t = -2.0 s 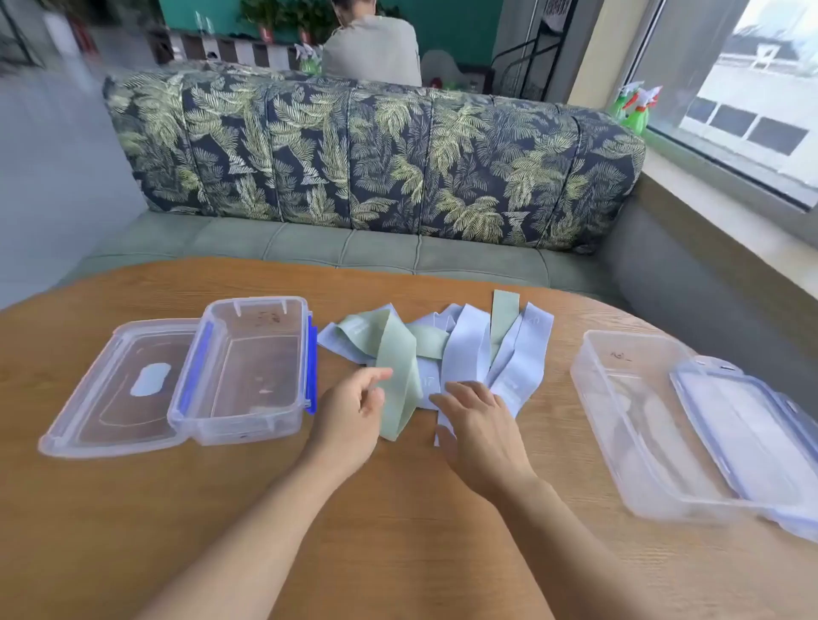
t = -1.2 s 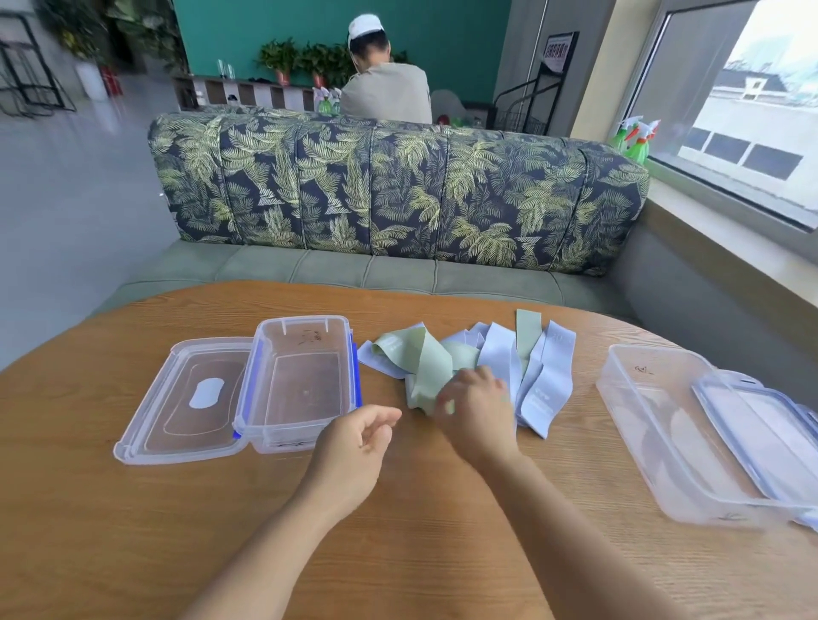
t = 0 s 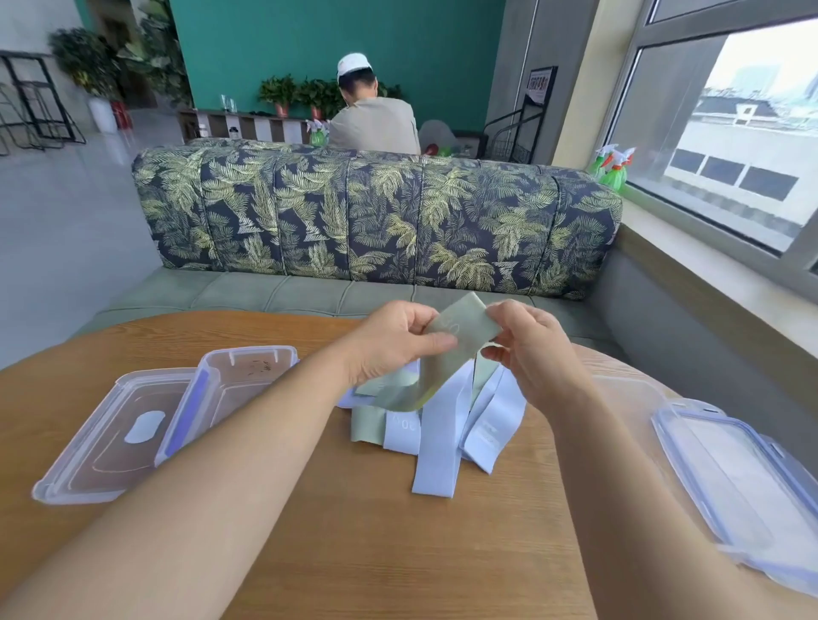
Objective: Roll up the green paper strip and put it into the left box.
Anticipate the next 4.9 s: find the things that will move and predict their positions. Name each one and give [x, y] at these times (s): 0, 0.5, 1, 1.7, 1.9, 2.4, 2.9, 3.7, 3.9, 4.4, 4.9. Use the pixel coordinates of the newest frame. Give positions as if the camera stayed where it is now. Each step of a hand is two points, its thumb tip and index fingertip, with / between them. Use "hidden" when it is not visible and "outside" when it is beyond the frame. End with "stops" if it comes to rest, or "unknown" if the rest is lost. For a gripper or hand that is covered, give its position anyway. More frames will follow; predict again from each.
green paper strip: [445, 355] [422, 381] [401, 476] [383, 548] [383, 548] [383, 548] [382, 559] [382, 558] [382, 554] stops
left hand: [450, 348]/[455, 342] [441, 342]/[445, 341] [382, 560]/[408, 564] [338, 610]/[388, 605] [324, 577]/[347, 542] [342, 570]/[352, 554] outside outside outside outside outside
right hand: [482, 309]/[478, 320] [453, 380]/[405, 417] [417, 366]/[385, 401] [429, 398]/[409, 416] [434, 447]/[422, 464] [428, 550]/[417, 549] outside outside outside outside outside

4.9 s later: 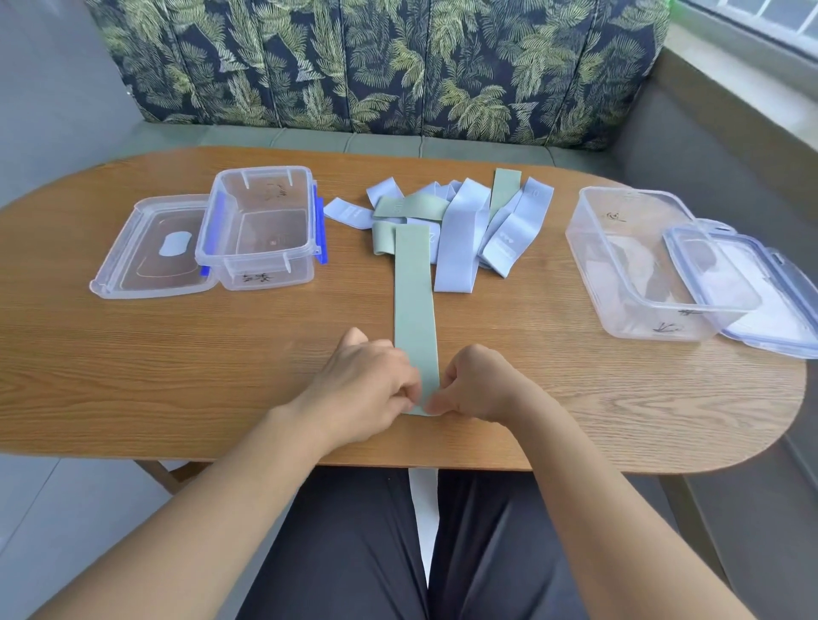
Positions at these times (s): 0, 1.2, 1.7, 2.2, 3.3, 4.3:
left hand: [419, 393]/[417, 400] [421, 407]/[410, 416] [419, 394]/[410, 404] [425, 391]/[416, 397] [417, 390]/[406, 393] [414, 367]/[400, 383]
right hand: [429, 411]/[453, 400] [434, 409]/[433, 414] [439, 406]/[438, 418] [433, 411]/[429, 408] [427, 395]/[425, 402] [439, 379]/[443, 391]

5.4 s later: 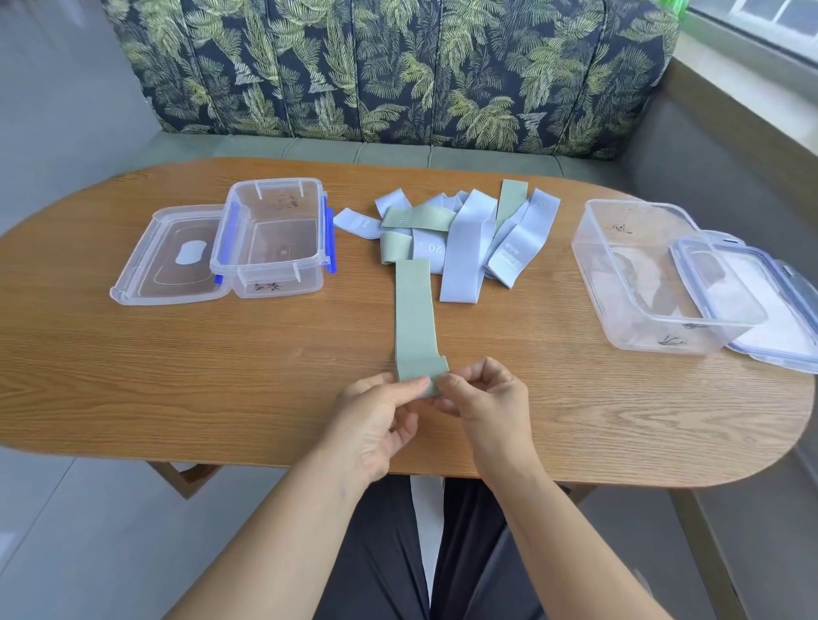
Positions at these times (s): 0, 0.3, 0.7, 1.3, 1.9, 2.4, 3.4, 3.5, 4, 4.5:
green paper strip: [417, 332] [414, 341] [413, 341] [408, 340] [405, 342] [406, 345] [405, 354] [403, 353] [404, 358] [401, 361]
left hand: [433, 384]/[429, 373] [422, 371]/[423, 368] [417, 366]/[423, 369] [407, 363]/[413, 374] [404, 371]/[412, 370] [407, 366]/[418, 378] [404, 370]/[419, 370] [406, 369]/[417, 369] [403, 374]/[414, 370] [399, 366]/[410, 382]
right hand: [438, 380]/[452, 384] [439, 365]/[447, 362] [441, 365]/[423, 370] [422, 366]/[411, 369] [423, 360]/[415, 387] [420, 380]/[414, 380] [423, 378]/[412, 384] [422, 377]/[412, 389] [432, 358]/[415, 385] [421, 381]/[411, 388]

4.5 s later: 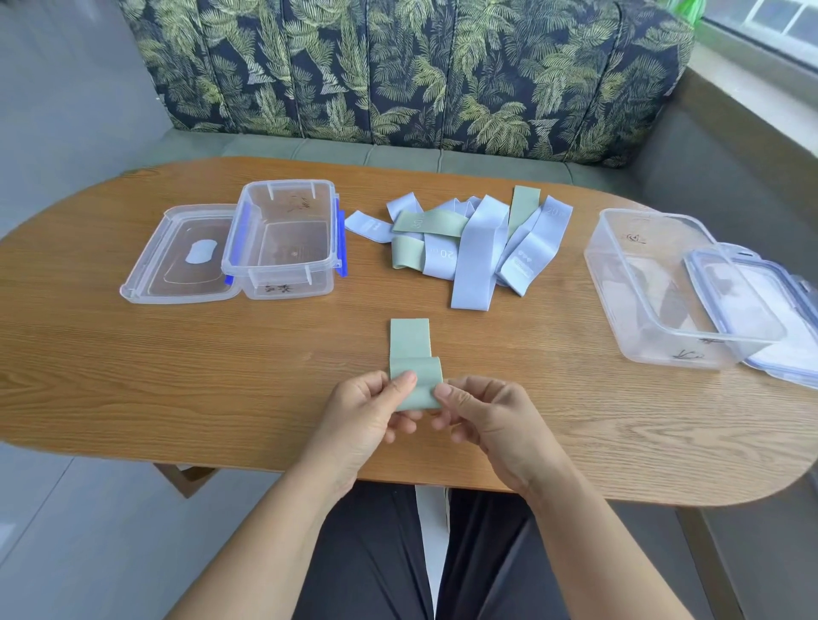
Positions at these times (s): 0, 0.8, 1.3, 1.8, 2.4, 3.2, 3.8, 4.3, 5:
left hand: [412, 373]/[422, 390] [420, 374]/[429, 384] [421, 392]/[424, 370] [416, 375]/[425, 384] [414, 393]/[423, 379] [425, 399]/[427, 377] [413, 379]/[417, 383] [414, 380]/[428, 372] [412, 376]/[417, 382]
right hand: [434, 390]/[424, 396] [435, 393]/[425, 386] [433, 394]/[433, 402] [437, 387]/[425, 388] [433, 399]/[425, 401] [433, 392]/[429, 396] [449, 375]/[428, 383] [445, 374]/[427, 384] [433, 379]/[426, 401]

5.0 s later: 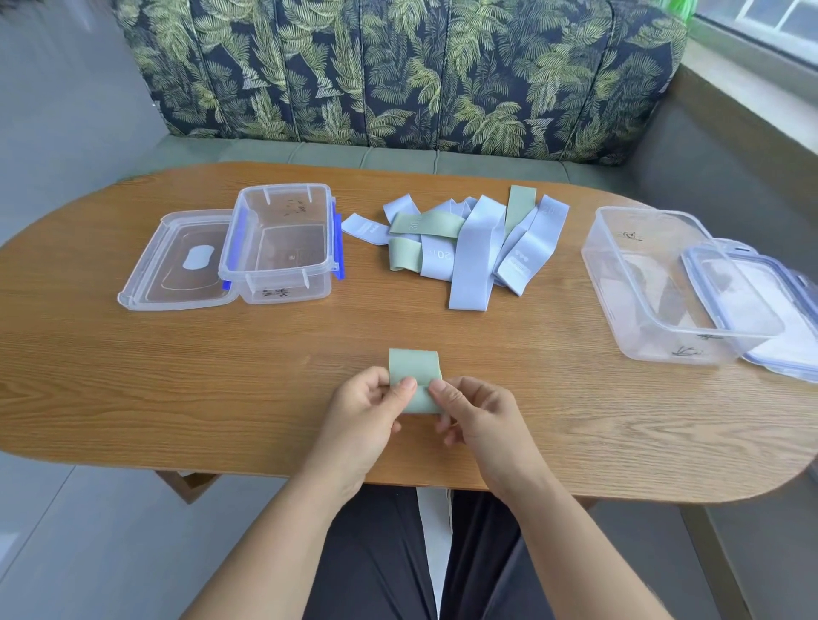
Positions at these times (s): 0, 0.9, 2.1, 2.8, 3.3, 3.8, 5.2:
green paper strip: [415, 380] [417, 384] [415, 379] [413, 374] [426, 365] [419, 363] [353, 339]
left hand: [410, 378]/[416, 384] [419, 388]/[428, 376] [423, 383]/[417, 369] [408, 383]/[395, 347] [408, 384]/[399, 335] [403, 378]/[372, 327] [337, 325]/[347, 332]
right hand: [431, 381]/[425, 402] [432, 379]/[418, 401] [428, 385]/[420, 375] [429, 379]/[425, 363] [437, 377]/[450, 347] [429, 376]/[442, 349] [363, 340]/[361, 317]

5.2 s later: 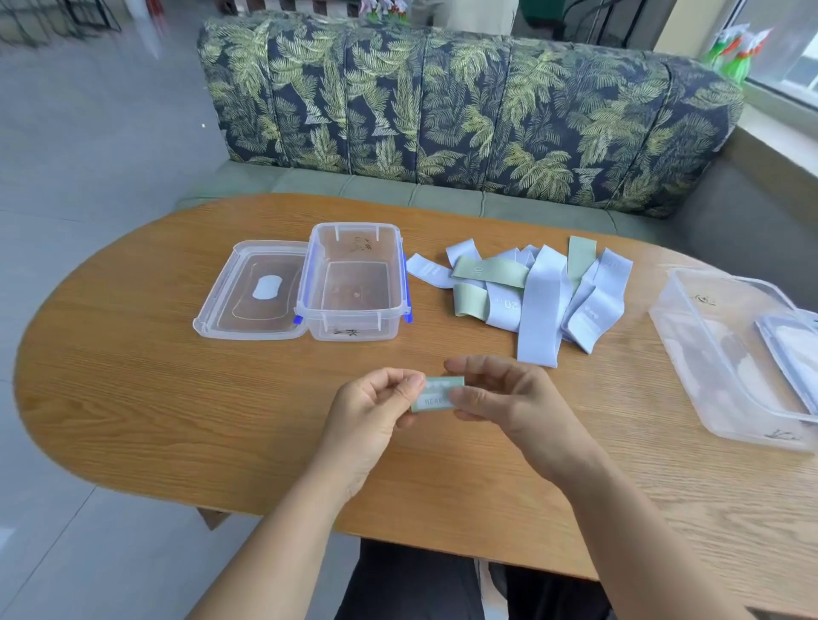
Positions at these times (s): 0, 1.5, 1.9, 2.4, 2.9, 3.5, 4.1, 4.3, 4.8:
green paper strip: [437, 392] [333, 315] [327, 310] stops
left hand: [421, 376]/[428, 384] [303, 293]/[305, 282] [302, 294]/[301, 281] [305, 301]/[301, 280] [307, 304]/[301, 284] [312, 303]/[301, 302] [317, 304]/[304, 298] [318, 307]/[306, 299] [316, 292]/[305, 291]
right hand: [450, 395]/[446, 371] [322, 305]/[337, 289] [309, 305]/[335, 295] [322, 304]/[336, 309] [324, 298]/[332, 311] [322, 309]/[332, 312] [320, 308]/[328, 313] [319, 305]/[326, 311] [321, 292]/[328, 305]

